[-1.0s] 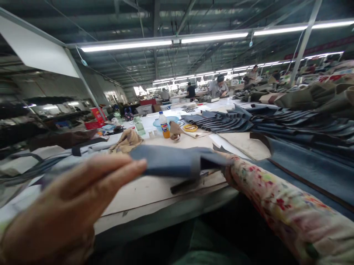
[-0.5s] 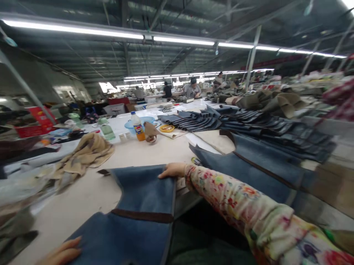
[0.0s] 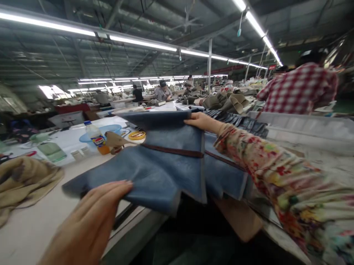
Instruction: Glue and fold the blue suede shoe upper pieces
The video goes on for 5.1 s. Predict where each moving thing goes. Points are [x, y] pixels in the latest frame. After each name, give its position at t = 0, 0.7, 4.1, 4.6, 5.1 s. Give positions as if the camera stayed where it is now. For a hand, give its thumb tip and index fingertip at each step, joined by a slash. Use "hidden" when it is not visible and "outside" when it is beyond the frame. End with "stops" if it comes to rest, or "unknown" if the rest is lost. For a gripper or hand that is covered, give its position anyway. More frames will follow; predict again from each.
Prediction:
blue suede shoe upper: [163, 158] [214, 152] [216, 155] stops
blue suede shoe upper: hidden hidden hidden [122, 230] [160, 154]
left hand: [129, 197]/[142, 180] [195, 165]/[202, 165] unknown
right hand: [183, 123]/[181, 124] [230, 136]/[233, 139] [144, 137]/[130, 154] [146, 184]/[148, 188] [186, 117]/[183, 118]

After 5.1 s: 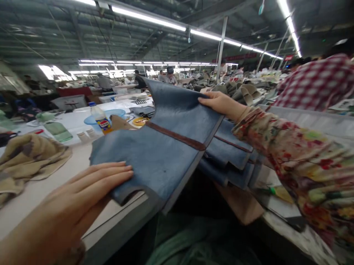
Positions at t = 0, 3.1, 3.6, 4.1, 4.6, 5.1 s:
blue suede shoe upper: [166, 140] [212, 144] stops
blue suede shoe upper: hidden hidden hidden [27, 159] [82, 210] [104, 200]

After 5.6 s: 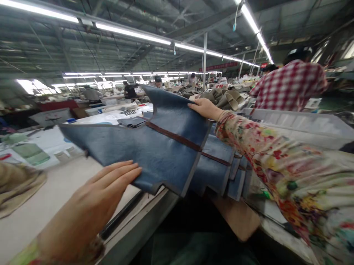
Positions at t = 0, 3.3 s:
blue suede shoe upper: [160, 140] outside

